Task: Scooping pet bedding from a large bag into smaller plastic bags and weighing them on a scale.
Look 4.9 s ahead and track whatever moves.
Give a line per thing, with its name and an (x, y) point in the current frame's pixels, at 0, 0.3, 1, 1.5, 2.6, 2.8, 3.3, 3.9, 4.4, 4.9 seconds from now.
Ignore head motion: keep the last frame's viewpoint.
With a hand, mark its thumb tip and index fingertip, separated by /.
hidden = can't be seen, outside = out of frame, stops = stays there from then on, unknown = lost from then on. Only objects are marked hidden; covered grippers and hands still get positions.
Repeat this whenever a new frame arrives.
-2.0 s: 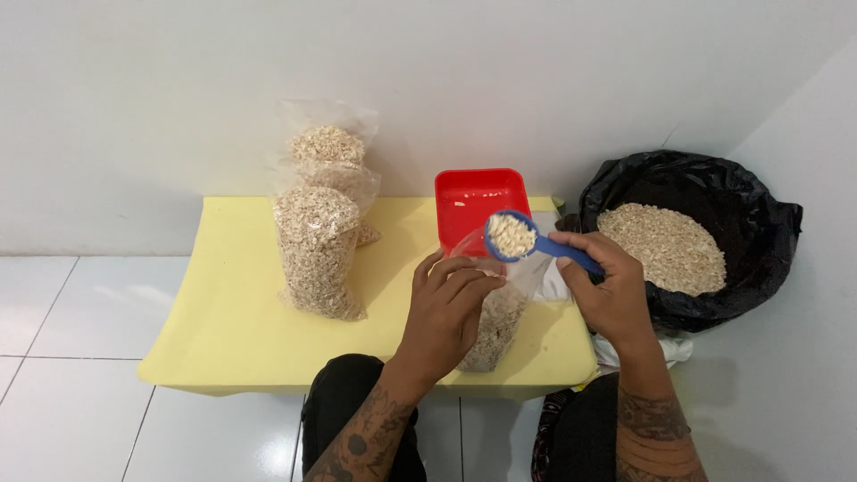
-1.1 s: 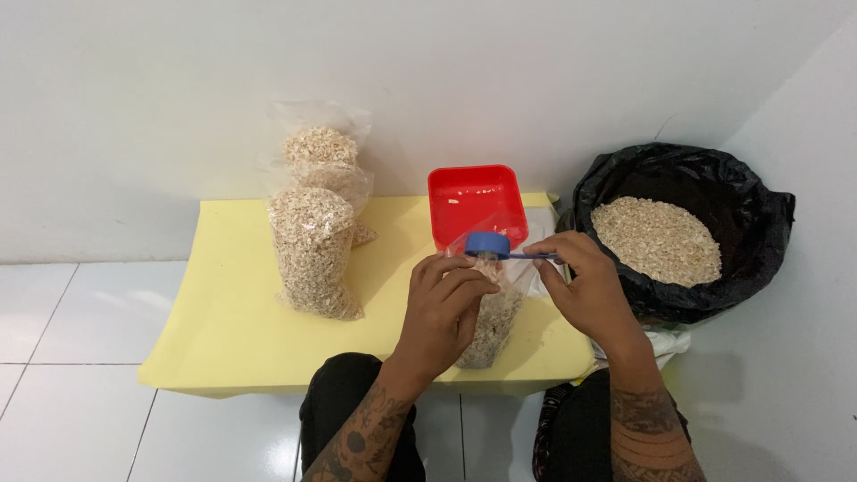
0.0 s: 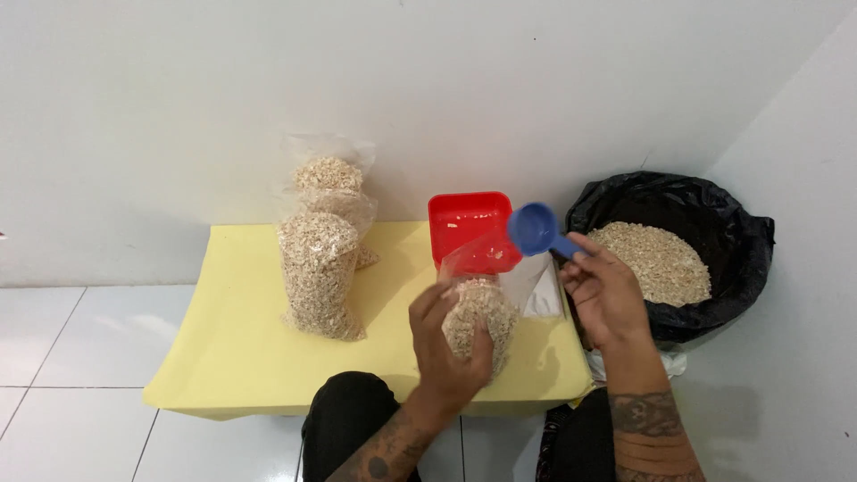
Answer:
blue plastic measuring scoop: (544, 236) (620, 219) (637, 277) (618, 314) (628, 240) (620, 244) (597, 268) (631, 271) (639, 273) (638, 275)
clear plastic bag partly filled with bedding: (478, 317) (470, 302) stops
left hand: (480, 323)/(456, 294) (526, 355)/(515, 328) (558, 345)/(562, 316) (572, 356)/(586, 317) (559, 354)/(579, 335) (564, 354)/(583, 335) (563, 352)/(583, 336) (560, 355)/(584, 331) stops
right hand: (583, 260)/(574, 238) (657, 249)/(652, 235) (650, 301)/(655, 293) (644, 332)/(641, 322) (638, 254)/(634, 252) (627, 262)/(626, 256) (613, 278)/(607, 279) (646, 292)/(636, 289) (643, 295)/(639, 294) (657, 291)/(659, 286)

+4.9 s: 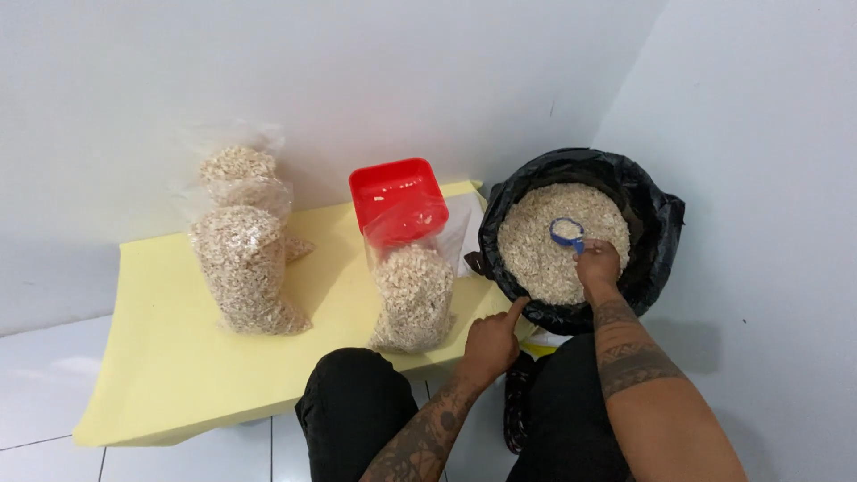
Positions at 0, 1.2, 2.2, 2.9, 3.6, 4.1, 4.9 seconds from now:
blue plastic measuring scoop: (570, 237) (568, 224) (495, 185) (401, 232) (379, 243) (370, 260) (385, 261)
clear plastic bag partly filled with bedding: (412, 289) (412, 289) (412, 289) (406, 295) (402, 304) stops
left hand: (509, 331)/(525, 296) (508, 313)/(516, 273) (433, 291)/(424, 259) (366, 266)/(374, 264) (370, 281)/(378, 270) stops
right hand: (590, 249)/(592, 244) (582, 241)/(582, 234) (523, 206)/(520, 195) (422, 230)/(419, 225) (398, 253)/(394, 243) (390, 269)/(383, 261) (404, 267)/(402, 262)

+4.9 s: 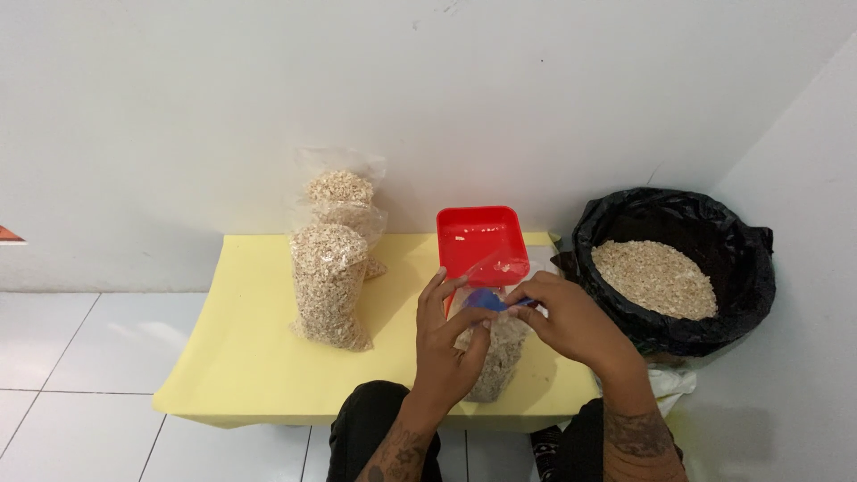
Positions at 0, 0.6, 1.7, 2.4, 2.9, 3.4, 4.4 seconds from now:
blue plastic measuring scoop: (494, 301) (482, 299) (500, 270) (605, 221) (634, 256) (672, 268) (641, 266)
clear plastic bag partly filled with bedding: (490, 345) (492, 345) (487, 339) (490, 317) stops
left hand: (486, 328)/(494, 320) (482, 319)/(493, 315) (479, 319)/(474, 287) (490, 341)/(481, 320) (594, 400)/(602, 373) (583, 380)/(602, 335) (591, 369)/(616, 327)
right hand: (514, 311)/(511, 305) (507, 307)/(498, 288) (548, 271)/(539, 268) (632, 257)/(624, 247) (649, 290)/(644, 285) (688, 308)/(675, 301) (661, 291)/(654, 278)

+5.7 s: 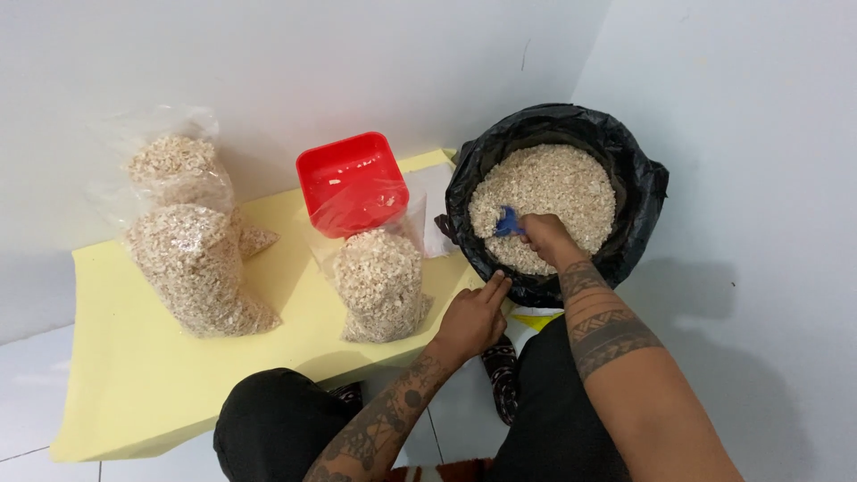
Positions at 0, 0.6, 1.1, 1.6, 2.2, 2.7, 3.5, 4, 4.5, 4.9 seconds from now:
blue plastic measuring scoop: (508, 224) (531, 218) (512, 222) (524, 201) (546, 196) (545, 185) (547, 167) (527, 160) (398, 177) (373, 220)
clear plastic bag partly filled with bedding: (379, 278) (379, 278) (379, 278) (379, 278) (379, 278) (379, 278) (379, 278) (379, 278) (372, 295) (371, 298)
left hand: (496, 312)/(509, 279) (497, 312)/(508, 283) (496, 311)/(509, 282) (496, 311)/(508, 281) (501, 312)/(514, 281) (504, 318)/(511, 278) (497, 283)/(508, 236) (423, 290)/(417, 257) (324, 260)/(341, 243) (299, 269)/(332, 252)
right hand: (521, 223)/(517, 235) (538, 230)/(536, 230) (527, 224)/(523, 233) (541, 209)/(534, 222) (560, 206)/(564, 200) (560, 199)/(559, 192) (561, 183)/(565, 176) (549, 179)/(550, 171) (438, 181)/(433, 170) (409, 204)/(402, 204)

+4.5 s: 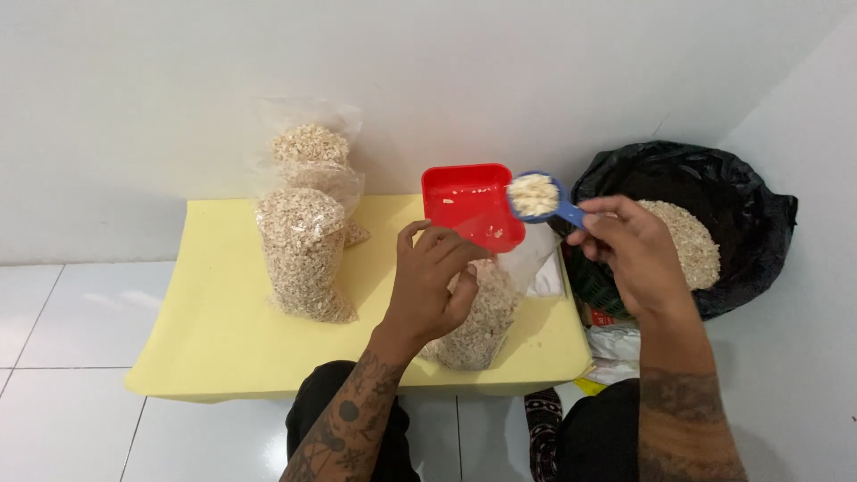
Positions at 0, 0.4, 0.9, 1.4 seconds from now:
blue plastic measuring scoop: (546, 202) (509, 237) (506, 276) (497, 267)
clear plastic bag partly filled with bedding: (477, 305) (477, 309) (480, 320) (482, 322)
left hand: (471, 268)/(490, 256) (449, 271)/(481, 263) (483, 294)/(486, 291) (487, 294)/(492, 291)
right hand: (590, 219)/(585, 206) (554, 233)/(543, 230) (542, 276)/(528, 270) (515, 264)/(510, 252)

